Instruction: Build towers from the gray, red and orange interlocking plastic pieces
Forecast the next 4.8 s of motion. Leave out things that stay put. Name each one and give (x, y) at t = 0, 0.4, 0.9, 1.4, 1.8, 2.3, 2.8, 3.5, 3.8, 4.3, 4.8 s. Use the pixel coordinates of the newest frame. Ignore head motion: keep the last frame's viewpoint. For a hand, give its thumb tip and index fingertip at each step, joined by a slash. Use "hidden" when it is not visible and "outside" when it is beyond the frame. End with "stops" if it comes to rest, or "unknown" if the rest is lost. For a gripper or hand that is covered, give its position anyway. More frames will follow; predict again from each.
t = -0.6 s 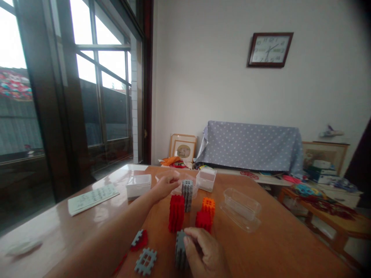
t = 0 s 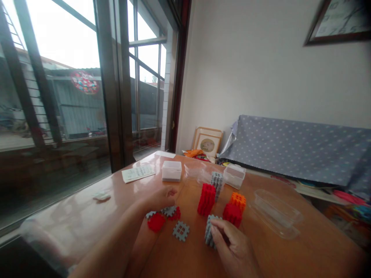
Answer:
solid gray plastic piece: (170, 211) (170, 211) (176, 207) (203, 219) (208, 225) (218, 218) (217, 221) stops
left hand: (174, 204)/(178, 196) (165, 219)/(176, 208) (174, 215)/(179, 205) (202, 234)/(207, 209) (209, 246)/(210, 212) (191, 205)/(192, 200) (184, 203)/(186, 199) (177, 226)/(184, 216) (172, 212)/(175, 207) (179, 241)/(187, 230) (181, 245)/(187, 226)
right hand: (214, 230)/(209, 226) (217, 227)/(212, 222) (219, 225)/(214, 221) (214, 234)/(212, 212) (217, 239)/(212, 218) (226, 227)/(224, 212) (224, 233)/(221, 214) (228, 223)/(225, 220) (229, 223)/(225, 222) (226, 223)/(222, 225) (225, 222)/(221, 227)

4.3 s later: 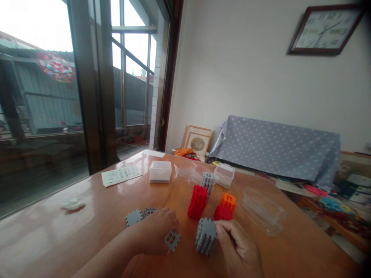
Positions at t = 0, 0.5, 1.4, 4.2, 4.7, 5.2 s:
gray window-grid plastic piece: (172, 239) (172, 238) (205, 224) (209, 174) stops
gray window-grid plastic piece: (150, 212) (150, 212) (150, 212) (150, 212) (159, 219) (162, 215)
solid gray plastic piece: (133, 218) (133, 218) (133, 218) (137, 223) (152, 227) (154, 225)
solid red plastic piece: (142, 238) (142, 238) (142, 238) (142, 238) (148, 244) (150, 240)
left hand: (168, 254)/(176, 239) (169, 258)/(177, 234) (199, 219)/(193, 215) (154, 189)/(153, 197) (166, 198)/(166, 201) (163, 222)/(166, 217)
right hand: (219, 229)/(214, 232) (219, 229)/(213, 234) (206, 240)/(209, 214) (213, 234)/(207, 226) (212, 235)/(206, 229) (218, 229)/(212, 223)

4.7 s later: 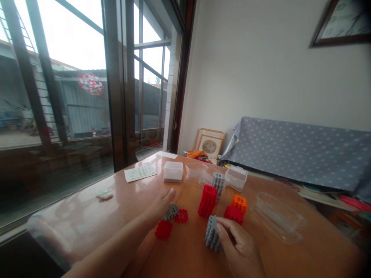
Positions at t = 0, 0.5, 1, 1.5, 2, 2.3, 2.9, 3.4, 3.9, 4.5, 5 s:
gray window-grid plastic piece: (172, 210) (175, 208) (191, 204) (218, 213) (225, 223) (225, 223) (218, 170) (219, 173) stops
left hand: (179, 193)/(179, 197) (176, 215)/(178, 211) (193, 204)/(191, 203) (218, 216)/(214, 219) (213, 232)/(221, 205) (213, 232)/(223, 212) (215, 175)/(216, 170) (217, 177)/(217, 174) (211, 175)/(211, 174) (170, 220)/(169, 208) (167, 211)/(170, 206)
right hand: (220, 228)/(214, 223) (226, 224)/(221, 219) (223, 224)/(217, 219) (222, 223)/(215, 224) (235, 216)/(227, 217) (236, 215)/(228, 213) (240, 212)/(230, 211) (242, 211)/(231, 212) (240, 214)/(230, 215) (235, 218)/(229, 218) (238, 216)/(231, 219)

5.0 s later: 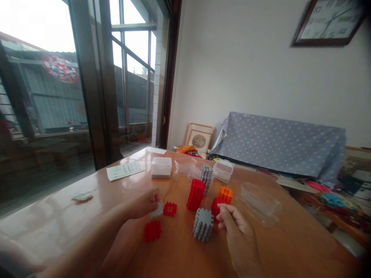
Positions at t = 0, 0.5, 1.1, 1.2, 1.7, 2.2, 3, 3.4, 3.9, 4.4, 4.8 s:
solid gray plastic piece: (157, 210) (191, 224) (209, 209) (209, 209) (205, 214) stops
red window-grid plastic piece: (170, 208) (170, 208) (170, 208) (170, 208) (170, 208) (171, 206) (185, 211) (190, 223) (197, 219) (204, 208) (204, 207)
left hand: (154, 208)/(158, 204) (191, 213)/(191, 205) (181, 192)/(179, 192) (175, 191)/(174, 190) (171, 193)/(170, 192) (175, 216)/(175, 205) (186, 200)/(187, 199) (193, 208)/(192, 209) (192, 202)/(194, 202) (200, 215)/(196, 199) (197, 218)/(200, 198)
right hand: (224, 208)/(218, 211) (201, 235)/(201, 206) (212, 221)/(214, 205) (213, 219)/(214, 204) (211, 224)/(210, 208) (212, 218)/(211, 206) (211, 222)/(206, 211) (204, 229)/(204, 238) (206, 226)/(206, 238) (211, 216)/(208, 228) (211, 212)/(209, 226)

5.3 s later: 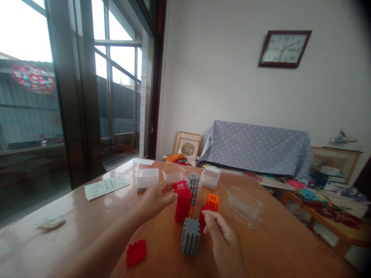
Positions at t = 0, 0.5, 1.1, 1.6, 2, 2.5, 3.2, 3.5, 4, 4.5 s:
solid red plastic piece: (137, 253) (137, 253) (137, 253) (136, 253) (142, 235) (186, 210) (194, 216) (210, 204) (208, 208) (208, 209)
left hand: (178, 195)/(180, 186) (181, 196)/(186, 192) (175, 198)/(176, 188) (136, 276)/(142, 245) (142, 237)/(138, 246) (184, 206)/(182, 204) (192, 214)/(189, 212) (184, 203)/(183, 203) (179, 198)/(178, 203) (179, 198)/(176, 203)
right hand: (210, 217)/(202, 221) (209, 217)/(201, 220) (209, 218)/(202, 221) (197, 226)/(192, 229) (215, 215)/(209, 217) (204, 221)/(206, 206) (201, 229)/(202, 210) (216, 210)/(218, 200) (213, 213)/(215, 205) (212, 214)/(216, 206)

